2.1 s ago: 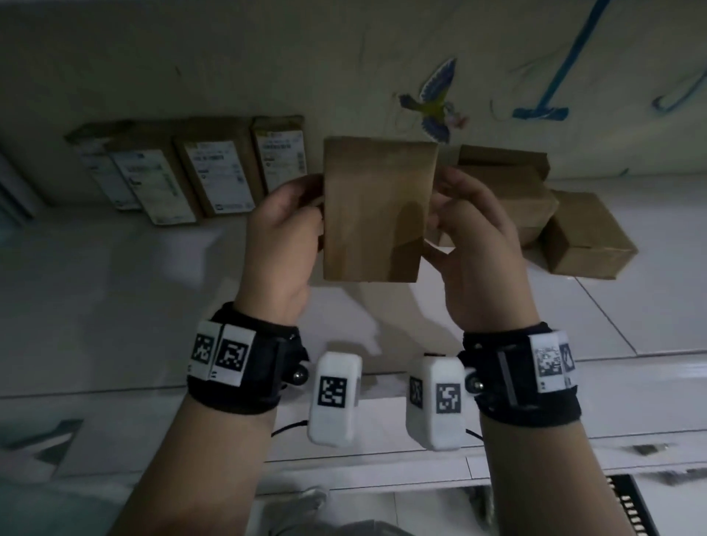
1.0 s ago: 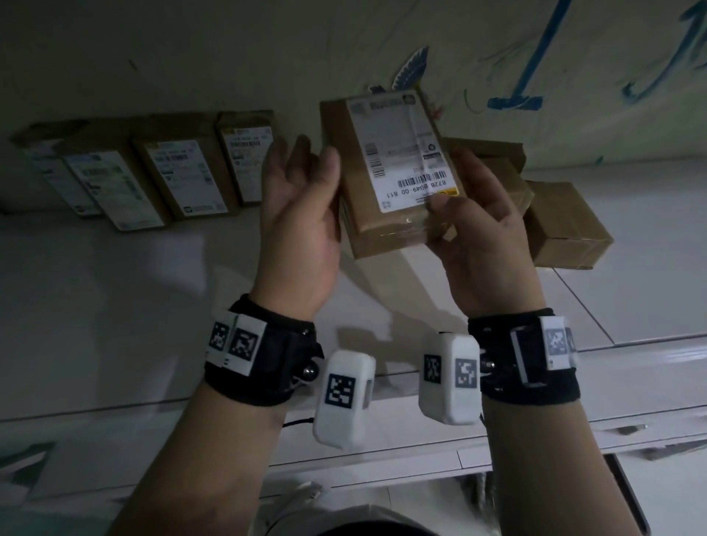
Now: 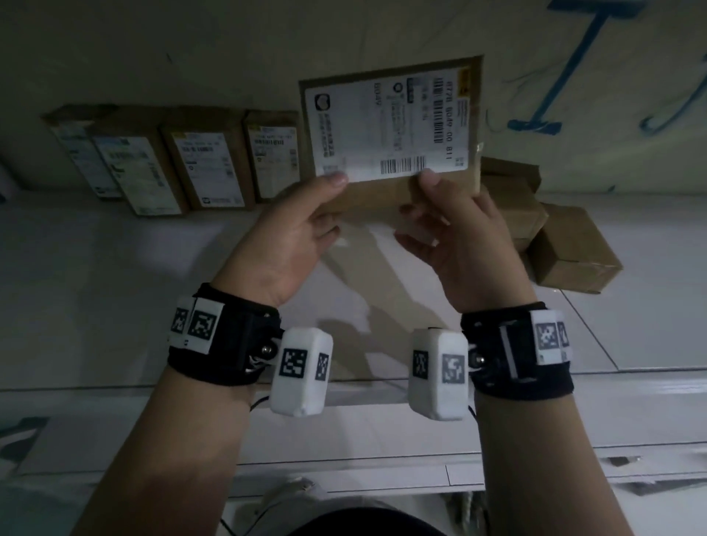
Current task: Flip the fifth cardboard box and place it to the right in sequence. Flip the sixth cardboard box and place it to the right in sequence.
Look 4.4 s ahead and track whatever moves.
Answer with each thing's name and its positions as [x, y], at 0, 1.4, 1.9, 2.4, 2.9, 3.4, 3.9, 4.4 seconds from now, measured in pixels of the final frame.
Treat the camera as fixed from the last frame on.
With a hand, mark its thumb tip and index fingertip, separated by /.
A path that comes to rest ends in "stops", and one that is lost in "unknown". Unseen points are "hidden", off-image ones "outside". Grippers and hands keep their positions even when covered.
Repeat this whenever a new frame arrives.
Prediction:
brown cardboard box with white label: [392, 133] [328, 159] [332, 146] stops
brown cardboard box with white label: [515, 210] [515, 210] [515, 210] [515, 210] [515, 210] [495, 214] [489, 212] [447, 197]
left hand: [348, 182]/[350, 168] [247, 138]/[237, 148] [277, 127]/[240, 89] [363, 214]/[348, 192] [396, 241]/[388, 228] [486, 204]/[452, 193] [473, 218]/[445, 183] [461, 214]/[464, 156]
right hand: [420, 186]/[428, 171] [323, 155]/[352, 144] [326, 181]/[354, 171] [388, 223]/[409, 211] [442, 271]/[445, 255] [562, 233]/[550, 232] [548, 225]/[539, 212] [491, 198]/[444, 210]

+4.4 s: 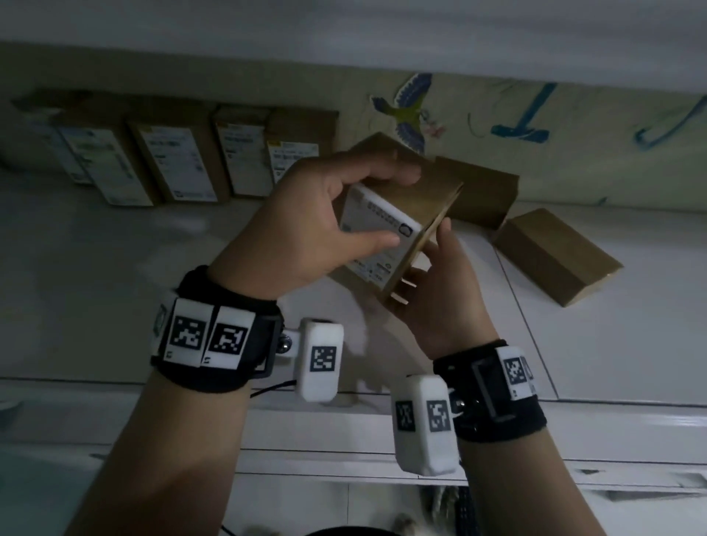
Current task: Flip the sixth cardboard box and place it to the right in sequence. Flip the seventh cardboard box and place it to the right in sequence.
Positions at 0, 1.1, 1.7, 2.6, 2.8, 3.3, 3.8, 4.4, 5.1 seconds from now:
brown cardboard box with white label: [392, 216] [306, 186] [379, 219] [372, 164] [370, 164] [372, 153] stops
slim cardboard box with white label: [481, 191] [481, 191] [481, 191] [481, 191] [481, 191] [481, 191] [481, 191] [479, 194] [470, 205]
left hand: [394, 239]/[402, 179] [290, 259]/[259, 170] [348, 202]/[364, 189] [340, 152]/[332, 137] [339, 153]/[328, 136] [397, 172]/[392, 163] [431, 217]/[429, 215] [463, 203]/[455, 200] [440, 207]/[461, 199]
right hand: [441, 218]/[400, 224] [345, 243]/[397, 183] [389, 201]/[420, 188] [383, 172]/[404, 146] [374, 174]/[400, 162] [397, 195]/[400, 185] [445, 215]/[457, 207] [500, 198]/[509, 204] [506, 201]/[496, 196]

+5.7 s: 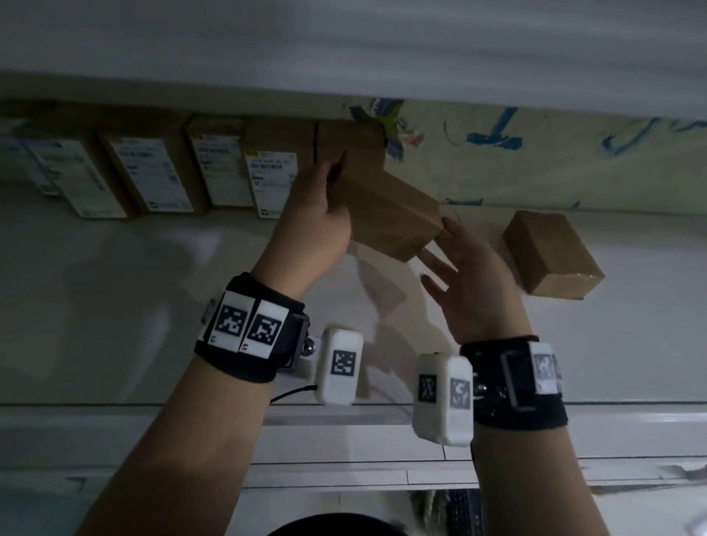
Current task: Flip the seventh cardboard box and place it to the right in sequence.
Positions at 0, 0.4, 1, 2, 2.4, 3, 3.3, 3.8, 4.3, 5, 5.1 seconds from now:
slim cardboard box with white label: [384, 210] [373, 225] [391, 239] [344, 250] [393, 244] [428, 272] [413, 227] [429, 183] [408, 171] stops
left hand: [337, 201]/[350, 166] [329, 198]/[332, 205] [415, 265]/[403, 226] [331, 198]/[290, 203] [433, 272]/[400, 176] [421, 338]/[414, 274] [407, 245]/[401, 220] [389, 154]/[367, 141] [374, 162]/[363, 166] [369, 191]/[363, 157] [370, 174]/[361, 158]
right hand: [447, 237]/[440, 215] [438, 254]/[442, 216] [350, 257]/[319, 264] [362, 263]/[351, 245] [431, 249]/[378, 246] [438, 255]/[427, 241] [410, 233]/[435, 199] [434, 173]/[445, 167] [420, 167]/[427, 173] [390, 173]/[429, 171] [390, 181]/[421, 179]

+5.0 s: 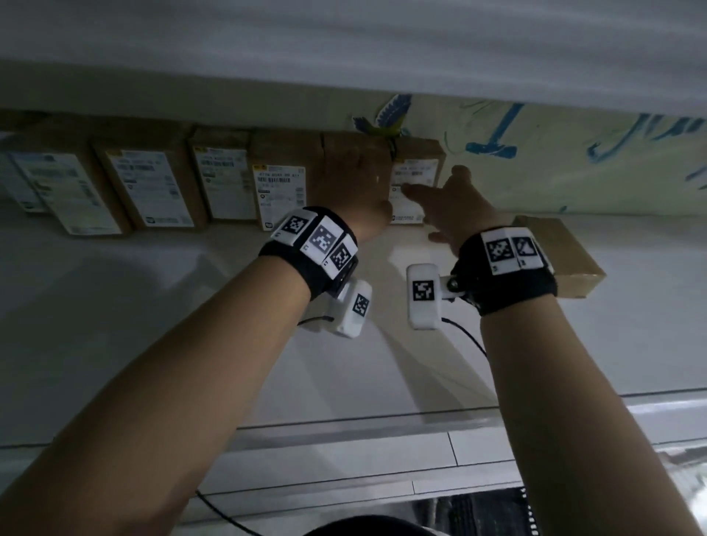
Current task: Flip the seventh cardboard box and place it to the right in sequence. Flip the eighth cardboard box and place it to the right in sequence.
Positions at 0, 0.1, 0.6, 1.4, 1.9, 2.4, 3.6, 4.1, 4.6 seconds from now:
taped cardboard box with white label: [563, 254] [563, 254] [563, 254] [601, 248] [540, 263] [503, 260] [521, 231] [555, 196] [505, 190]
left hand: [383, 201]/[373, 167] [384, 183]/[372, 169] [436, 239]/[434, 213] [515, 260]/[502, 239] [482, 262]/[479, 248] [445, 262]/[446, 251] [560, 257]/[483, 192] [522, 233]/[495, 217] [488, 176]/[450, 176]
right hand: [403, 183]/[438, 180] [406, 190]/[434, 188] [437, 262]/[455, 253] [529, 249]/[524, 245] [495, 273]/[505, 260] [503, 236]/[499, 248] [557, 199]/[507, 206] [545, 215]/[543, 192] [503, 195]/[517, 180]

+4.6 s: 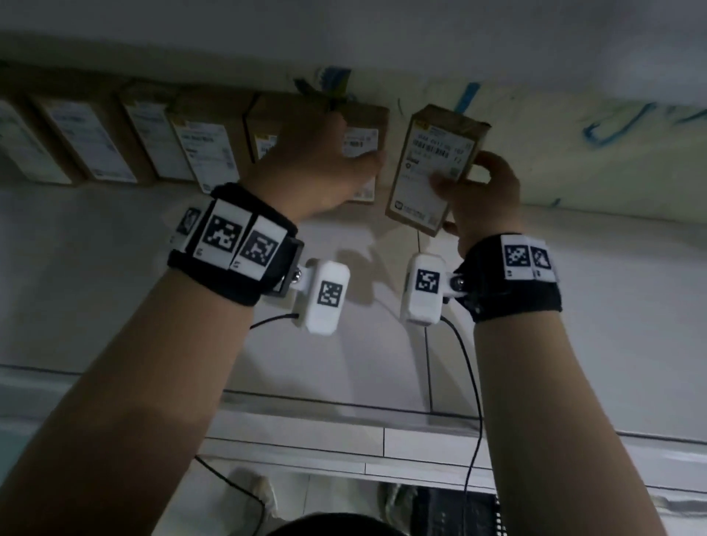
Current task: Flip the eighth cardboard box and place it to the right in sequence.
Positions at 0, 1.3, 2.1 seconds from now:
taped cardboard box with white label: [435, 169] [411, 153] [413, 154]
left hand: [385, 149]/[362, 148] [302, 144]/[310, 158] [312, 142]/[316, 147]
right hand: [432, 175]/[457, 159] [403, 173]/[409, 185] [415, 196]/[419, 196]

